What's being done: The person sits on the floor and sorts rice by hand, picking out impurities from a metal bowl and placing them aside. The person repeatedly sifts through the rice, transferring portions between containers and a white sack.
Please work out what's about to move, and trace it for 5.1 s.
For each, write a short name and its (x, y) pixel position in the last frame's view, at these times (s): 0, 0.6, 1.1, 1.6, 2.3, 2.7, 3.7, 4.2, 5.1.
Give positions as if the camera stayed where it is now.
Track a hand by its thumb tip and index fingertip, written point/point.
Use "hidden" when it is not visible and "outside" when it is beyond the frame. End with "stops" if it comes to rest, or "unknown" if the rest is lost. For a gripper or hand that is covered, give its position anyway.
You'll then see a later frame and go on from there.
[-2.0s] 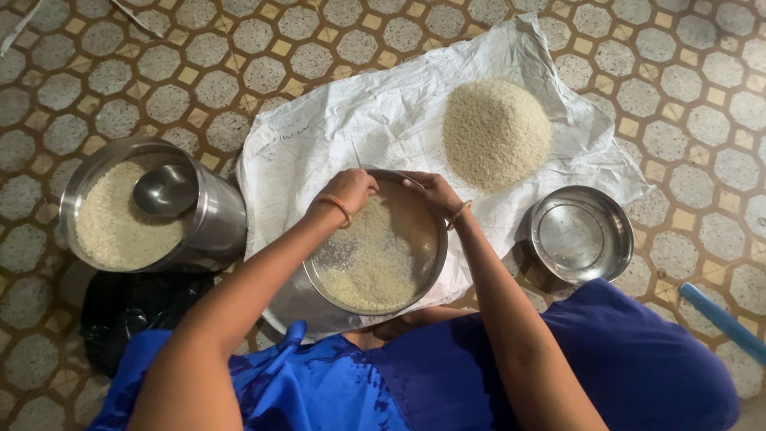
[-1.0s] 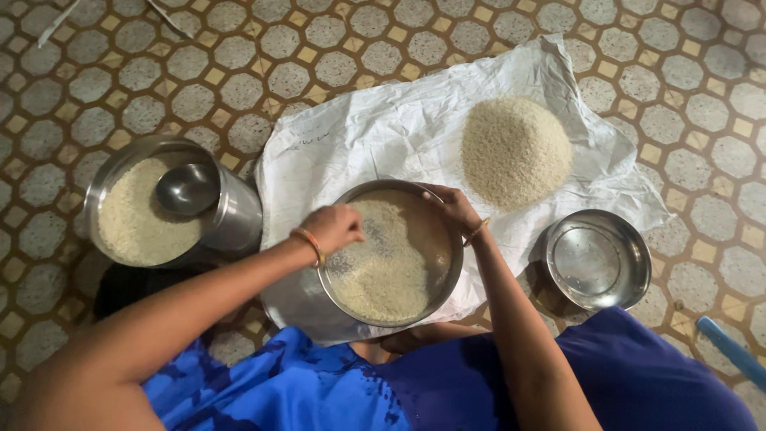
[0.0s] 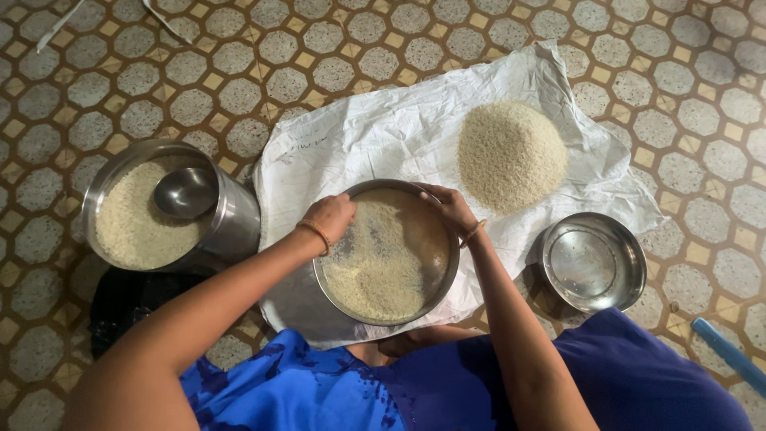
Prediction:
left hand: (349, 215)/(347, 219) (338, 246)/(340, 246) (363, 243)/(358, 236) (379, 263)/(367, 252) (365, 228)/(357, 225) (367, 223)/(367, 221) (372, 229)/(360, 223) (416, 241)/(410, 232) (401, 233)/(395, 224)

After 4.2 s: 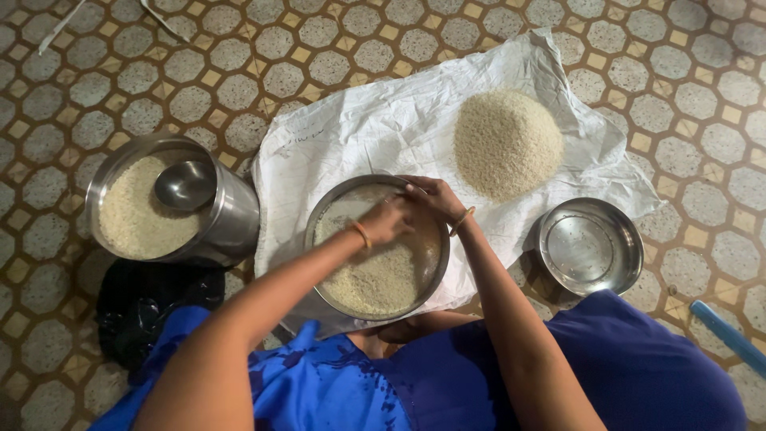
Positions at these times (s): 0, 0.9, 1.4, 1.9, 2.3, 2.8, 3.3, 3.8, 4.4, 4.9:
left hand: (413, 233)/(408, 225) (397, 226)/(391, 216) (411, 212)/(413, 215) (402, 211)/(397, 207) (407, 214)/(408, 215) (407, 219)/(405, 216) (399, 198)/(406, 199) (405, 204)/(407, 203) (571, 169)/(577, 159) (376, 145)/(363, 149)

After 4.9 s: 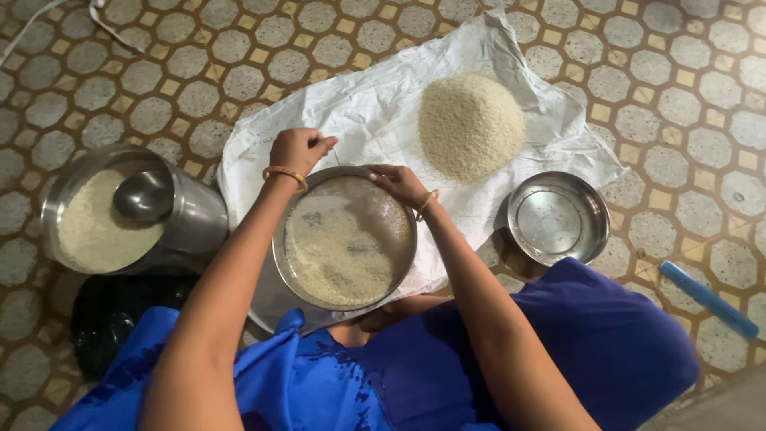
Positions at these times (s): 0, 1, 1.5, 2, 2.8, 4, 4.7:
left hand: (338, 143)/(326, 148) (326, 159)/(316, 185) (327, 163)/(318, 185) (340, 204)/(340, 204) (333, 206)/(334, 208) (342, 203)/(347, 200) (378, 235)/(375, 242)
right hand: (370, 179)/(365, 167) (384, 161)/(371, 168) (378, 179)/(369, 166) (378, 181)/(371, 166) stops

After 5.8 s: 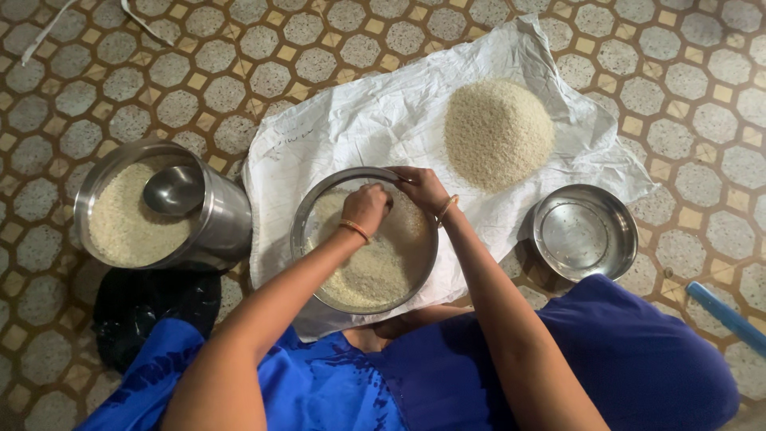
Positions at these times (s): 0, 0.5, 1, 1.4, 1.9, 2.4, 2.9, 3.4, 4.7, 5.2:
left hand: (384, 201)/(385, 203) (381, 196)/(384, 200) (380, 202)/(389, 201) (422, 185)/(423, 184) (485, 173)/(486, 167) (392, 293)/(389, 295) (355, 193)/(362, 187) (351, 283)/(350, 286) (368, 252)/(366, 253) (376, 242)/(372, 234)

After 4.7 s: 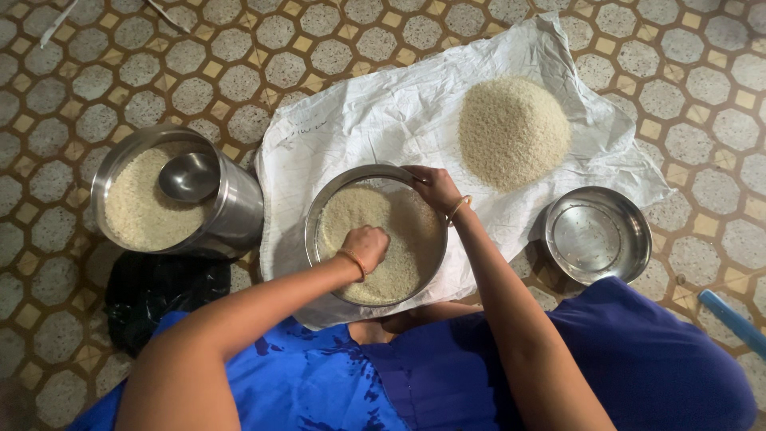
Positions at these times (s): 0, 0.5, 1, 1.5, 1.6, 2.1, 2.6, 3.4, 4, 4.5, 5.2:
left hand: (378, 248)/(376, 248) (386, 238)/(383, 230) (381, 226)/(390, 226) (376, 225)/(390, 223) (376, 227)/(390, 224) (368, 209)/(373, 210) (511, 167)/(518, 147) (343, 148)/(342, 164) (375, 152)/(367, 166) (365, 155)/(354, 169) (368, 156)/(357, 176)
right hand: (410, 181)/(403, 166) (408, 181)/(402, 166) (408, 180)/(402, 166) (409, 181)/(402, 167) (409, 180)/(402, 166) (409, 181)/(401, 167) (407, 175)/(402, 161) (402, 178)/(395, 163) (409, 232)/(404, 233) (419, 230)/(397, 225) (386, 261)/(371, 250)

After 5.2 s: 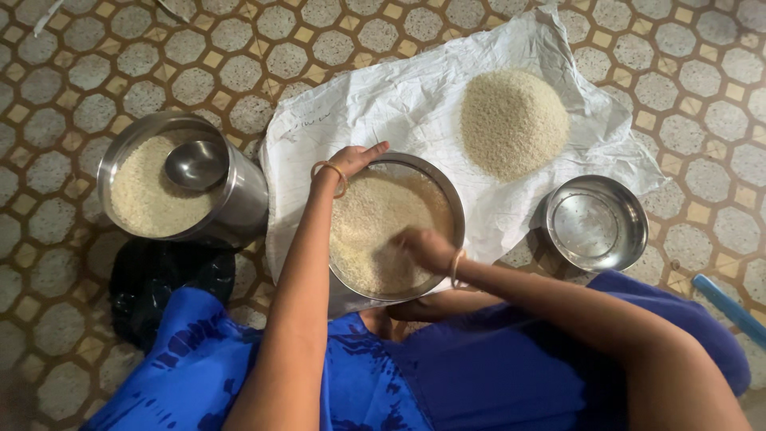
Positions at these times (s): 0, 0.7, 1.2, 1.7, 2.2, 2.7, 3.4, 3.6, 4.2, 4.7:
right hand: (403, 252)/(388, 242) (416, 189)/(406, 171) (370, 259)/(358, 256) (356, 254)/(344, 247) (400, 185)/(391, 167) (372, 253)/(358, 254) (377, 228)/(365, 226) (397, 192)/(385, 186) (388, 197)/(377, 179) (378, 219)/(364, 209)

